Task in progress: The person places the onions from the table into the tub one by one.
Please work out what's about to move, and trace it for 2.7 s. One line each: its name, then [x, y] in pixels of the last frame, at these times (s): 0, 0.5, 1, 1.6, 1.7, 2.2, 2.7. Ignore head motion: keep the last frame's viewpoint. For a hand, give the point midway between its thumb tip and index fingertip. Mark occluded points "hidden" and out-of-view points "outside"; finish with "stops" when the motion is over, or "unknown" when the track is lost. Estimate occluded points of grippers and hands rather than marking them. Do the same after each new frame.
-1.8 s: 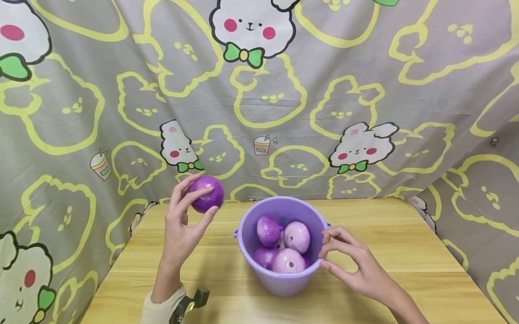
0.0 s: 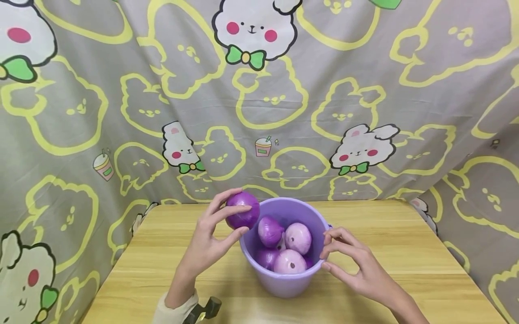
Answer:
purple onion: [242, 211] [250, 217] [254, 223] [258, 237] [266, 248] stops
left hand: [248, 221] [256, 228] [261, 233] [266, 244] [266, 244] [257, 233] unknown

